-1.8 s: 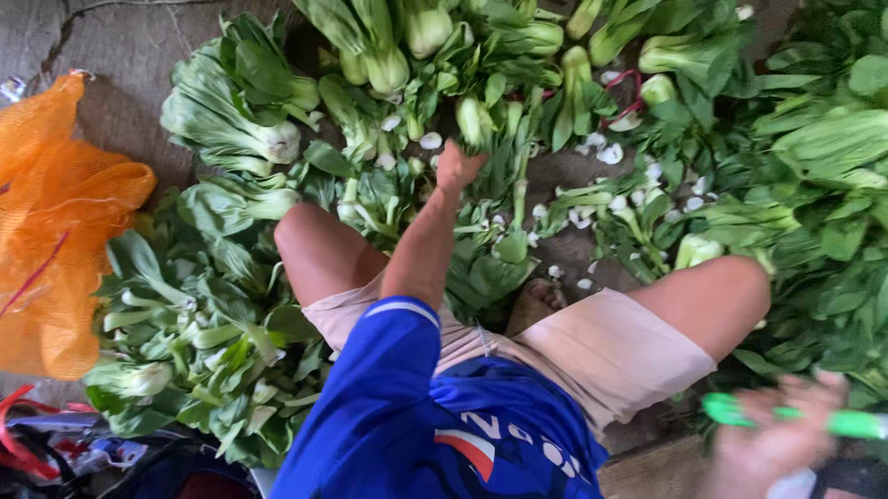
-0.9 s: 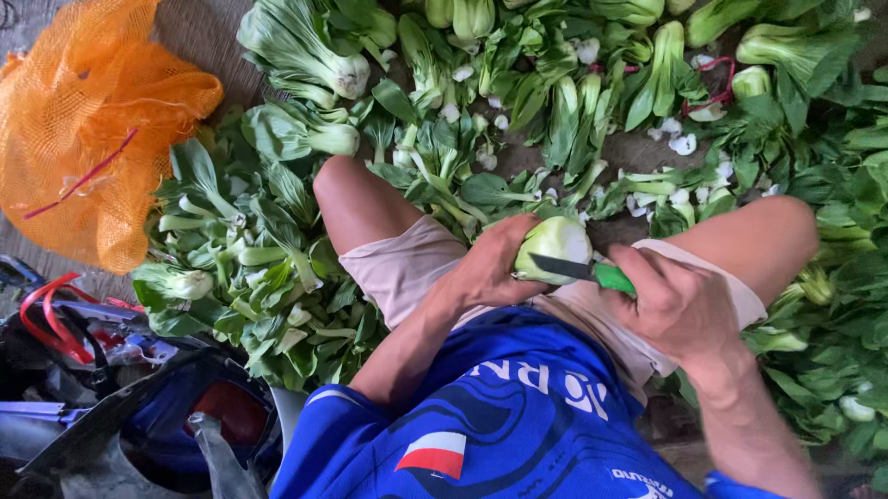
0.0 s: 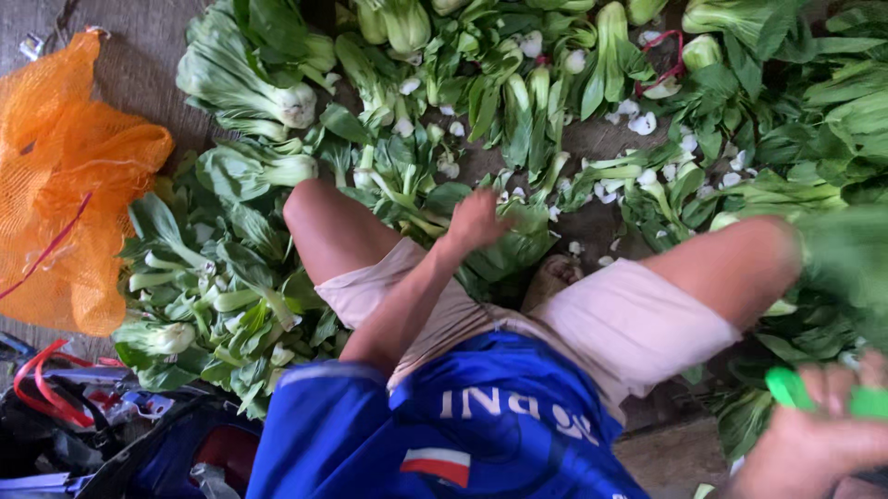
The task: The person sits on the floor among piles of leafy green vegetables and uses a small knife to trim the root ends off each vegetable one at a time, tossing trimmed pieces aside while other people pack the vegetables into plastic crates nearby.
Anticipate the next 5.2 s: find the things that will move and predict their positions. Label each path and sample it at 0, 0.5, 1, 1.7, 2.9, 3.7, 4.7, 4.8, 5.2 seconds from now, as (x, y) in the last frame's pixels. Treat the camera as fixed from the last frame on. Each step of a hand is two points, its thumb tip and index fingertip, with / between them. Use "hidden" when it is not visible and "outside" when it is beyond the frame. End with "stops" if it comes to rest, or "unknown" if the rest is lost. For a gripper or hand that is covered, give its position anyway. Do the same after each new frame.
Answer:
green-handled knife: (839, 399) (763, 338) (623, 259) (601, 251) (799, 200) (599, 79) (514, 282) (510, 288) (590, 264)
pair of small bok choy: (527, 108) (557, 131) (516, 257) (483, 267) (669, 261) hidden hidden hidden hidden
slender bok choy head: (609, 50) (609, 50) (609, 50) (609, 50) (609, 50) (580, 67) (476, 263) (474, 268) (484, 290)
left hand: (527, 209)/(505, 176) (550, 168)/(542, 144) (521, 300)/(485, 209) (520, 281)/(505, 243) (508, 323)/(500, 248) (464, 304)/(462, 275) (475, 302)/(485, 258) (472, 308)/(484, 263) (481, 327)/(491, 297)
right hand: outside/(870, 348) (708, 322)/(715, 313) (533, 273)/(566, 226) (538, 271)/(565, 234) (714, 236)/(725, 222) (565, 78)/(589, 75) (535, 286)/(554, 282) (531, 286)/(554, 289) (548, 275)/(555, 259)

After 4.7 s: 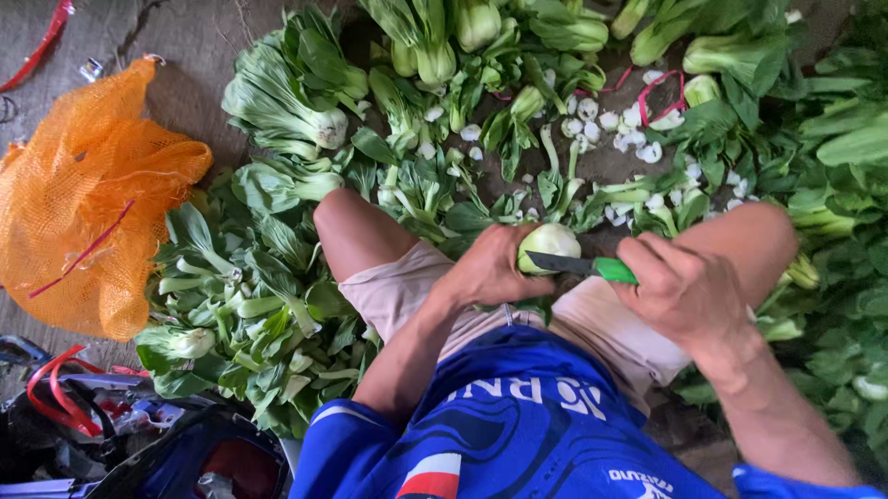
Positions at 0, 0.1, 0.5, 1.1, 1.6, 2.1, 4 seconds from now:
green-handled knife: (590, 266) (588, 270) (662, 253) outside outside (778, 79) outside
slender bok choy head: (547, 249) (545, 255) (553, 281) outside hidden hidden hidden
large leafy bok choy head: (727, 55) (727, 55) (727, 55) (727, 55) (727, 55) (737, 75) (846, 302)
bunch of loose green leaves: hidden hidden hidden (513, 288) (438, 299) (400, 223) hidden
left hand: (547, 287)/(555, 246) (544, 294)/(555, 251) (548, 316)/(556, 288) (544, 293)/(563, 242) (447, 294)/(447, 287) (412, 263)/(392, 240) (514, 310)/(510, 278)
right hand: (612, 270)/(634, 264) (610, 269)/(637, 269) (618, 264)/(623, 251) outside outside (735, 75)/(768, 75) outside

